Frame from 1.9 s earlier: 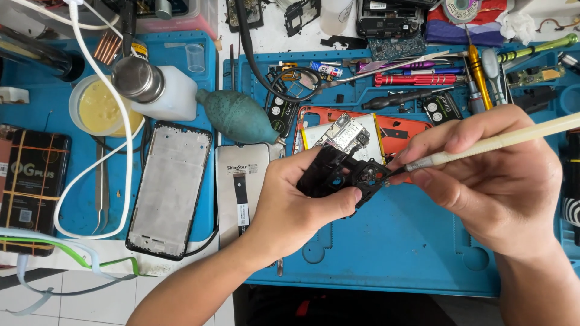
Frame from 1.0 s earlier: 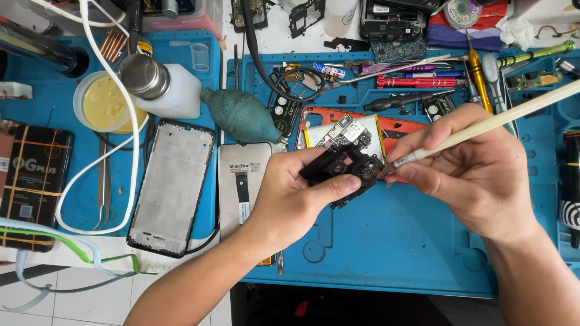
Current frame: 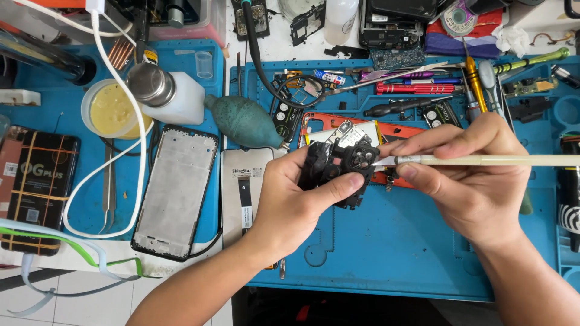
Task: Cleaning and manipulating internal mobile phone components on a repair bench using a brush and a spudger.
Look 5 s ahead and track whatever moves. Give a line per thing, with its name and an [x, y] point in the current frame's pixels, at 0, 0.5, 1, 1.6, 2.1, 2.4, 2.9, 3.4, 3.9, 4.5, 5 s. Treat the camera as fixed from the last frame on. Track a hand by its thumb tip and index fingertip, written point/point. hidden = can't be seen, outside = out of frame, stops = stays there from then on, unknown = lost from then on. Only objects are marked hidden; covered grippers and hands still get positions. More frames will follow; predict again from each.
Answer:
white-handled craft knife: [478, 160] [475, 169] [475, 169] [469, 165] [465, 162] [469, 170] [468, 202] [478, 196] [481, 175] [482, 169] [429, 201]
right hand: [408, 173]/[448, 155] [404, 176]/[443, 162] [403, 172]/[444, 164] [399, 166]/[437, 164] [400, 163]/[428, 170] [392, 177]/[429, 168] [387, 193]/[425, 189] [396, 189]/[430, 181] [398, 179]/[435, 173] [428, 173]/[442, 167] [380, 179]/[390, 184]

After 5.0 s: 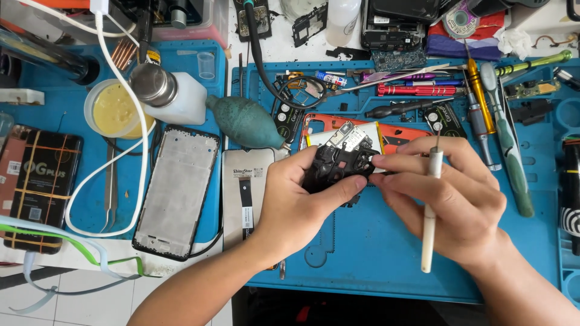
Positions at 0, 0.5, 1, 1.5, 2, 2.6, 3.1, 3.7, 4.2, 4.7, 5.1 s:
black plastic phone motherboard cover: [341, 169] [342, 171] [343, 178] stops
white-handled craft knife: [431, 201] [414, 200] [422, 199] [527, 152] outside outside [501, 184] [492, 179] stops
left hand: [363, 180]/[346, 182] [364, 182]/[339, 190] [369, 191]/[357, 182] [365, 184]/[359, 169] [367, 187]/[359, 171] [369, 189]/[363, 172] [370, 193]/[361, 180] [372, 194]/[350, 191] [370, 194]/[354, 190] stops
right hand: [382, 179]/[392, 184] [382, 174]/[390, 191] [421, 185]/[412, 205] [462, 120]/[517, 135] outside outside [428, 185]/[437, 170] [418, 190]/[427, 184] [416, 190]/[422, 184] [418, 189]/[428, 181] [419, 185]/[430, 185]

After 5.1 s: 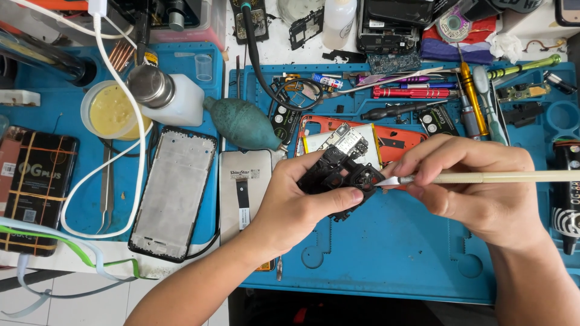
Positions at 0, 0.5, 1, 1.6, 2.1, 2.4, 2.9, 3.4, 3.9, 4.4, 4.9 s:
white-handled craft knife: [482, 177] [481, 175] [481, 174] [478, 176] [476, 169] [478, 164] [481, 170] [500, 147] [505, 133] [507, 142] [498, 145]
left hand: [363, 193]/[350, 187] [362, 191]/[349, 184] [362, 190]/[350, 183] [364, 190]/[352, 187] [361, 186]/[355, 173] [362, 186]/[356, 177] [362, 187]/[354, 179] [360, 184]/[355, 170] stops
right hand: [413, 186]/[422, 186] [404, 185]/[412, 181] [412, 182]/[418, 178] [413, 188]/[413, 176] [402, 179]/[412, 168] [399, 173]/[411, 163] [408, 176]/[419, 171] [460, 140]/[438, 137] [482, 129]/[454, 133] [462, 120]/[433, 115] [424, 138]/[466, 128]

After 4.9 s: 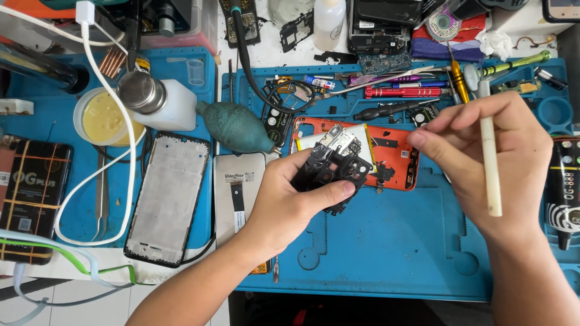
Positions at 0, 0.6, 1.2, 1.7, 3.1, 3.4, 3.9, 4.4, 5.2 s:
white-handled craft knife: [488, 142] [466, 158] [448, 166] [480, 180] [468, 152] [452, 145] [447, 144] stops
left hand: [354, 185]/[350, 171] [358, 191]/[352, 180] [362, 195]/[352, 181] [359, 193]/[350, 179] [353, 185]/[328, 197] [352, 189]/[326, 203] [354, 190]/[336, 200] [357, 191]/[351, 187] [353, 181]/[329, 190]
right hand: [416, 138]/[457, 127] [396, 167]/[441, 149] [399, 155]/[409, 156] [423, 159]/[413, 147] [393, 184]/[428, 161] [389, 184]/[414, 164] [390, 186]/[406, 163] [392, 185]/[394, 168] [387, 175]/[393, 159]

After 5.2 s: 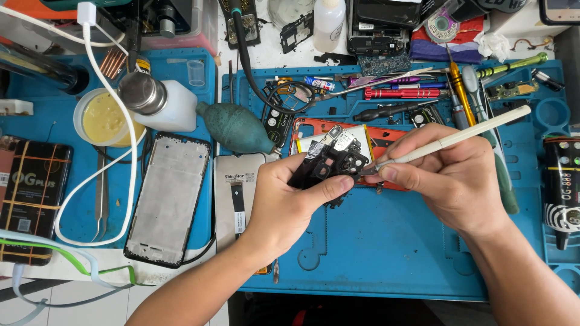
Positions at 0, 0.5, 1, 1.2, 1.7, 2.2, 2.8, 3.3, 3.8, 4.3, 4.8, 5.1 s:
white-handled craft knife: [444, 143] [443, 158] [434, 177] [438, 176] [430, 176] [431, 180] [426, 189] [418, 206] [421, 198] [420, 195] [431, 188] [397, 193]
left hand: [351, 180]/[328, 189] [349, 175]/[329, 177] [352, 177]/[345, 159] [354, 181]/[343, 157] [355, 179]/[344, 159] [354, 180]/[344, 161] [355, 178]/[341, 163] [353, 176]/[337, 164] [353, 182]/[339, 168] [354, 182]/[340, 169] [356, 184]/[339, 169] [358, 187]/[353, 163]
right hand: [385, 175]/[391, 159] [380, 172]/[393, 162] [378, 178]/[398, 172] [379, 176]/[401, 172] [371, 185]/[391, 172] [372, 187]/[388, 173] [365, 189]/[382, 177] [358, 193]/[372, 186] [362, 195]/[375, 185] [361, 199]/[369, 184] [383, 178]/[375, 166] [358, 176]/[360, 165]

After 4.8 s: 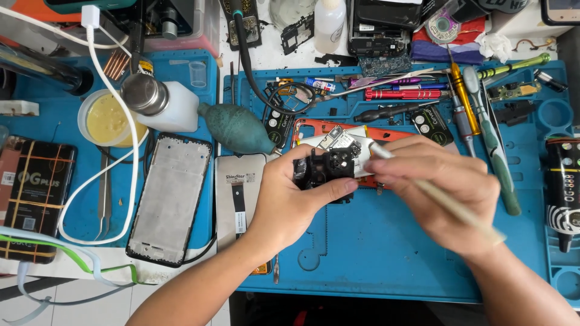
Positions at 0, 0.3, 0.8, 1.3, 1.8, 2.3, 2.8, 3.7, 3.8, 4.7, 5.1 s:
black plastic phone motherboard cover: [324, 172] [331, 176] [340, 175] [346, 181] [350, 184] [346, 178] [344, 176] [334, 188] [331, 189] [329, 186] [336, 188]
white-handled craft knife: [431, 190] [398, 195] [391, 194] [401, 209] [408, 210] [444, 197] [554, 161] [564, 146] [569, 142] [571, 137] [571, 137]
left hand: [357, 185]/[340, 170] [359, 188]/[354, 165] [350, 179]/[362, 170] [351, 184]/[358, 179] [352, 188]/[360, 184] [347, 182]/[357, 167] [347, 180]/[357, 169] [343, 180]/[330, 187] [340, 181]/[326, 187] [346, 174]/[338, 180] [349, 180]/[347, 180]
right hand: [383, 180]/[376, 168] [359, 177]/[360, 167] [366, 170]/[371, 169] [377, 170]/[396, 190] [382, 173]/[404, 191] [402, 162]/[434, 176] [490, 113]/[547, 121] [507, 97]/[548, 104] [510, 97]/[525, 103] [506, 93]/[521, 88] [508, 95]/[543, 98]

